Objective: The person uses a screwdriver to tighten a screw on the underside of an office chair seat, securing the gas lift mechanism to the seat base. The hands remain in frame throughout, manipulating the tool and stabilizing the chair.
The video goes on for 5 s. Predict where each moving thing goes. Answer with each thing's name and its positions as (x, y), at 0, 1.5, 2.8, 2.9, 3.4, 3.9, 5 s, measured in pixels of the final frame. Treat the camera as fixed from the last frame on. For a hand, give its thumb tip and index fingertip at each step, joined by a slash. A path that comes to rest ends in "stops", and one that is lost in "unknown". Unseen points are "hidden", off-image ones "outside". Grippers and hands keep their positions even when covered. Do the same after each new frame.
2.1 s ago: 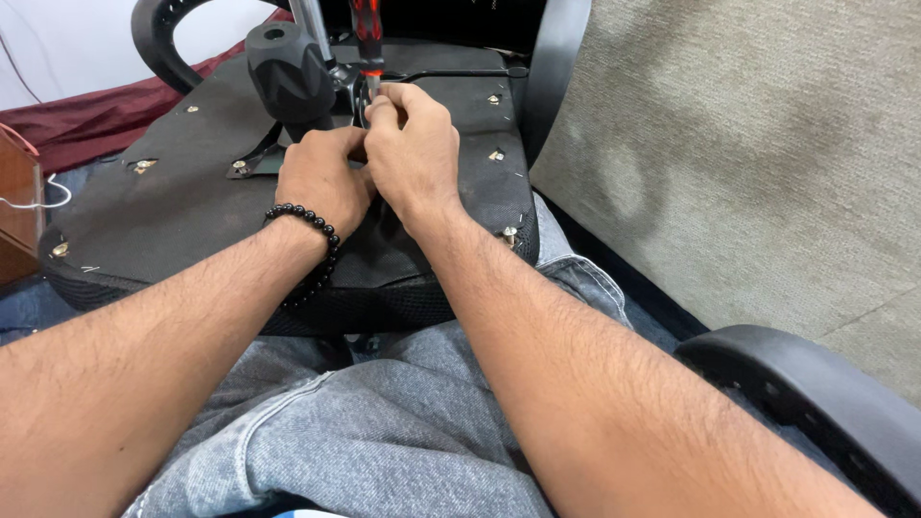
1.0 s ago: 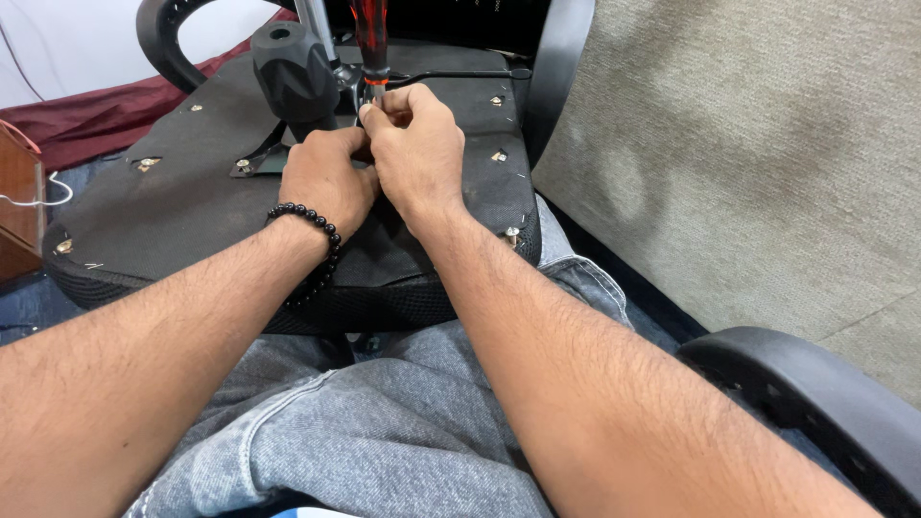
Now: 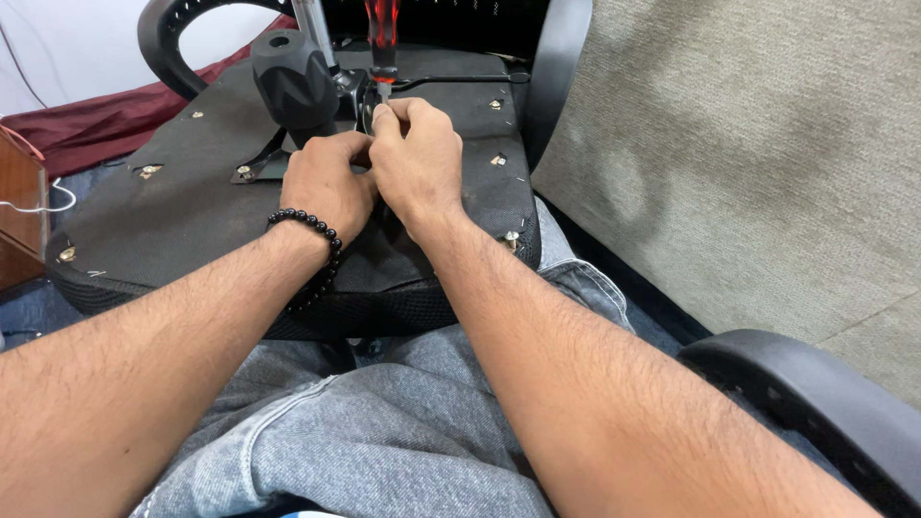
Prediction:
red and black screwdriver: (384, 60) (375, 64) (365, 64) (363, 63) (362, 61) (348, 69) (372, 59)
right hand: (380, 108)/(379, 115) (377, 103)/(374, 110) (371, 107)/(367, 113) (361, 111)/(376, 108) (369, 109)/(364, 119) (354, 115)/(369, 120) (376, 106)/(371, 113)

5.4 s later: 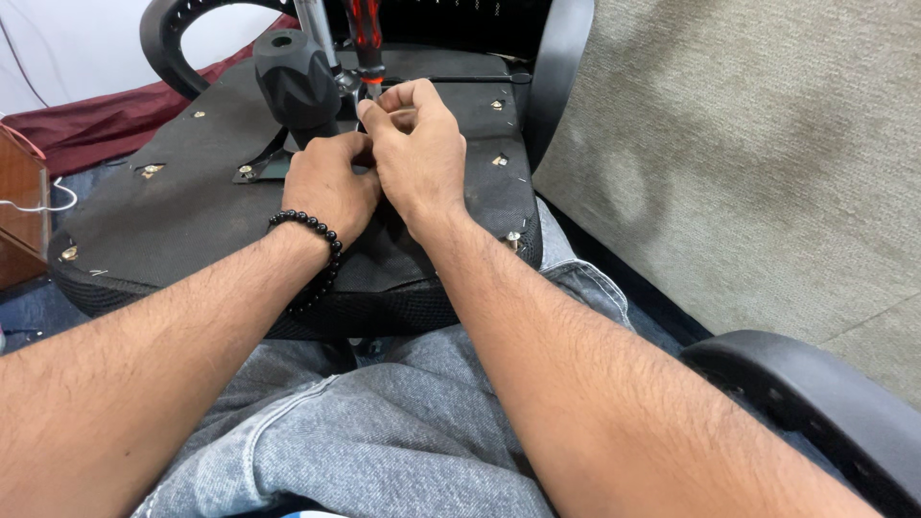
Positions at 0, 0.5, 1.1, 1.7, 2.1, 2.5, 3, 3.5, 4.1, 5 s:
right hand: (366, 107)/(379, 110) (373, 104)/(393, 98) (373, 106)/(395, 100) (372, 103)/(382, 102) (374, 105)/(372, 108) (368, 106)/(371, 109) (364, 109)/(377, 118) (375, 103)/(390, 104) (368, 103)/(383, 99) (374, 89)/(376, 97)

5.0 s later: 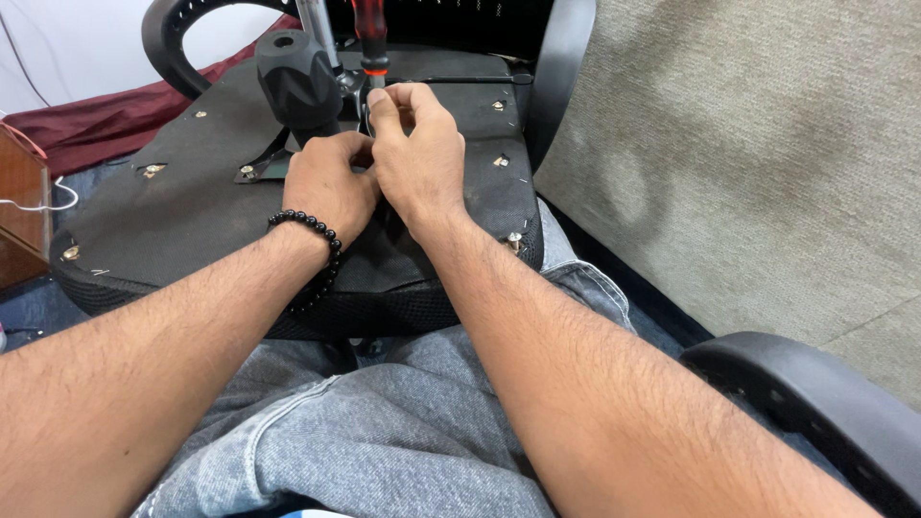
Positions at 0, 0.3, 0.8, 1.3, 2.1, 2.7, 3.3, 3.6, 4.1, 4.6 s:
red and black screwdriver: (374, 55) (377, 53) (370, 50) (399, 51) (383, 52) (383, 53) (382, 52) (372, 55) stops

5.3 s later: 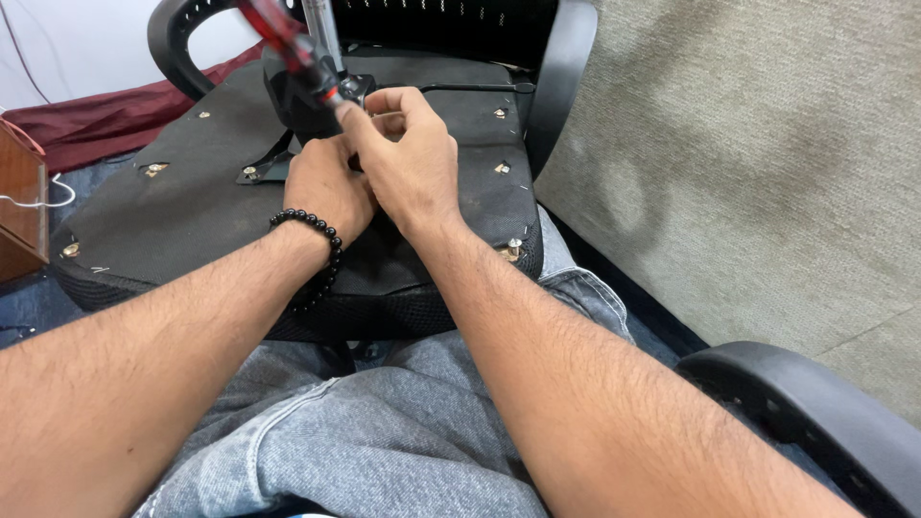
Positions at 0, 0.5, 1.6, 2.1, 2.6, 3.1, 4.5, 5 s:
red and black screwdriver: (317, 78) (328, 74) (392, 60) (398, 60) (389, 62) (389, 59) (364, 61) (364, 63)
right hand: (345, 108)/(369, 108) (349, 111)/(358, 115) (385, 103)/(388, 101) (381, 113)/(383, 100) (377, 112)/(387, 113) (385, 112)/(380, 106) (374, 110)/(371, 111) (371, 116)/(381, 122)

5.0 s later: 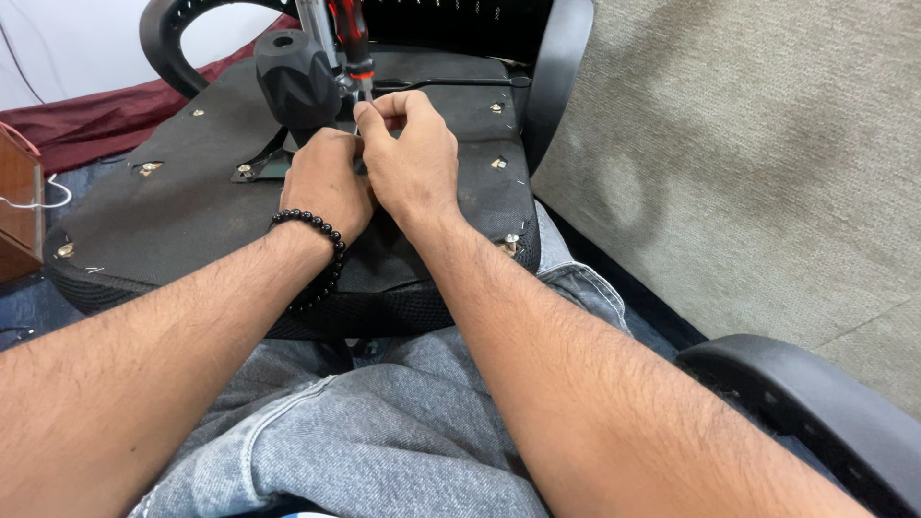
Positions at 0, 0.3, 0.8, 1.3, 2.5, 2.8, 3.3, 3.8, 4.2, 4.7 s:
red and black screwdriver: (358, 58) (376, 59) (384, 61) (363, 60) (392, 63) (375, 62) (378, 58) (376, 60) (371, 56) (387, 75)
right hand: (365, 111)/(376, 118) (375, 104)/(369, 100) (375, 106)/(385, 110) (365, 105)/(374, 109) (382, 109)/(375, 115) (374, 101)/(378, 104) (374, 104)/(376, 107) (366, 110)/(369, 102) (361, 110)/(377, 122) (361, 117)/(387, 133)

